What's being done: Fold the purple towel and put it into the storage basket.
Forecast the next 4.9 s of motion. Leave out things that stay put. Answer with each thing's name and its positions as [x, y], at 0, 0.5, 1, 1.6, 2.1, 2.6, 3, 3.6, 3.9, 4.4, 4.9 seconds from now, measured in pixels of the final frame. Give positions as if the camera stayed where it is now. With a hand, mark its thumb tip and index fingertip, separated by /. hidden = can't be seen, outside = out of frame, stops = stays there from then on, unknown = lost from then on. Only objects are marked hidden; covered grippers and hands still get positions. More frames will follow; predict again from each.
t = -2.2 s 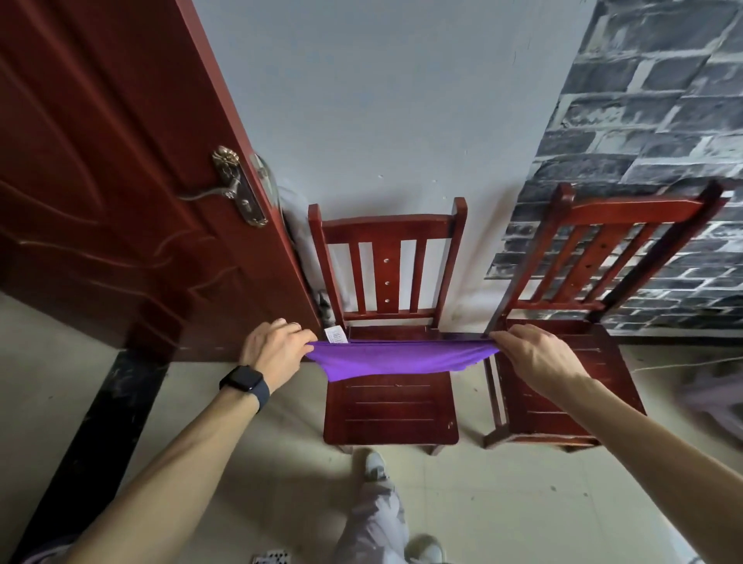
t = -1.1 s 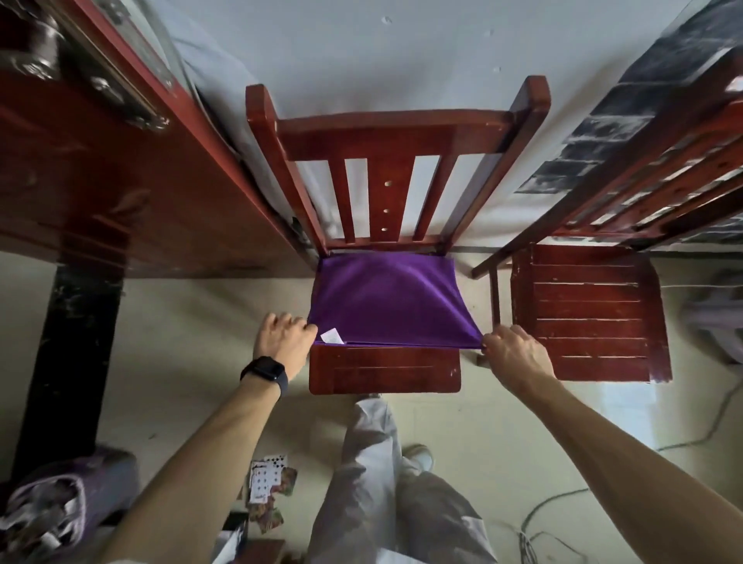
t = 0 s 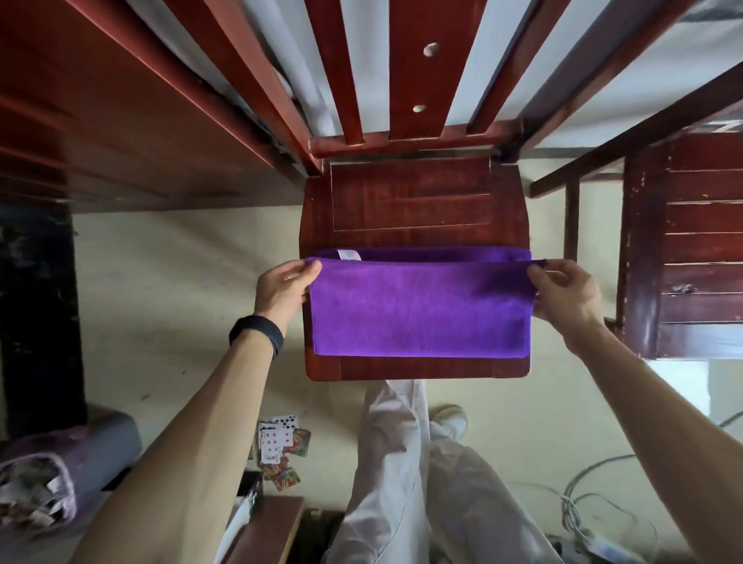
purple towel: [421, 306] [421, 301] [420, 298] [420, 300] [442, 283] [441, 276] [443, 310] [446, 353] [444, 309] [440, 289] [440, 287]
left hand: [321, 266]/[317, 263] [321, 248]/[318, 253] [333, 262]/[316, 242] [371, 292]/[362, 253] [442, 247]/[487, 216] [404, 374]/[393, 383] [396, 402]/[385, 401] [394, 429]/[390, 409] [393, 295]/[389, 294] [394, 235]/[385, 242] [402, 246]/[385, 227]
right hand: [527, 267]/[532, 272] [525, 250]/[525, 253] [513, 264]/[537, 255] [471, 289]/[500, 248] [475, 387]/[492, 361] [493, 375]/[498, 371] [495, 411]/[507, 407] [496, 439]/[499, 428] [500, 305]/[502, 299] [497, 245]/[497, 246] [497, 251]/[508, 245]

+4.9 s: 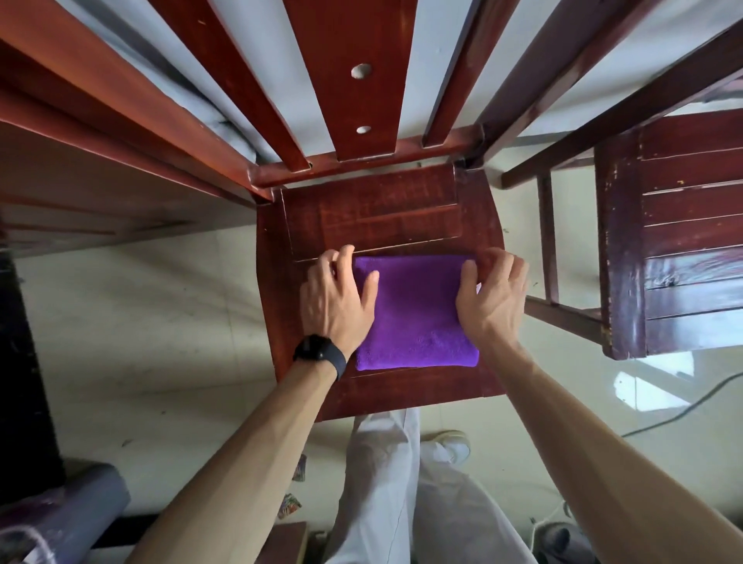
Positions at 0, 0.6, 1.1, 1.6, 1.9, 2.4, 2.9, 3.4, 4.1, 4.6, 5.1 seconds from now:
purple towel: [416, 312] [412, 310] [414, 311] [423, 315] [519, 342] hidden hidden hidden hidden outside outside
left hand: [369, 273]/[348, 253] [392, 307]/[371, 263] [367, 307]/[356, 300] [373, 307]/[377, 296] [456, 316]/[460, 283] unknown
right hand: [471, 267]/[483, 258] [435, 304]/[466, 267] [460, 308]/[472, 298] [470, 317]/[473, 295] [585, 359]/[594, 316] unknown

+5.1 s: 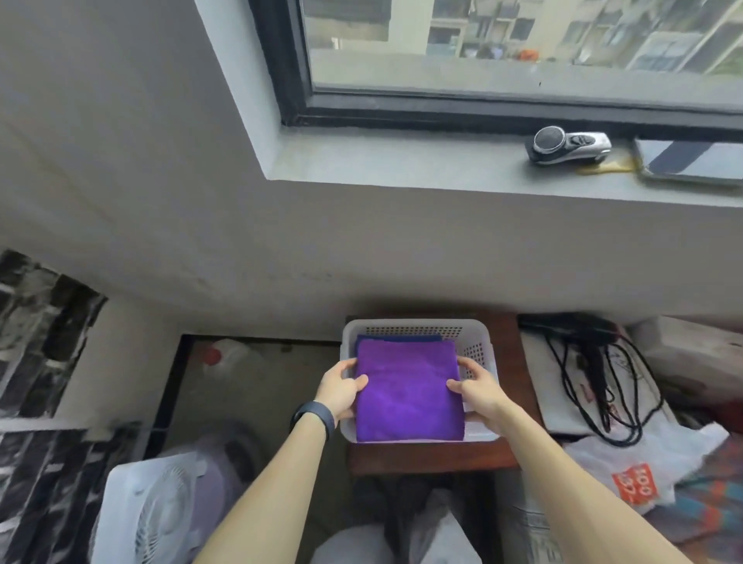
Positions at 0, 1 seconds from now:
purple towel: [409, 390] [399, 375]
left hand: [364, 377]/[362, 360] [384, 402]/[381, 346]
right hand: [449, 381]/[447, 362] [412, 392]/[414, 350]

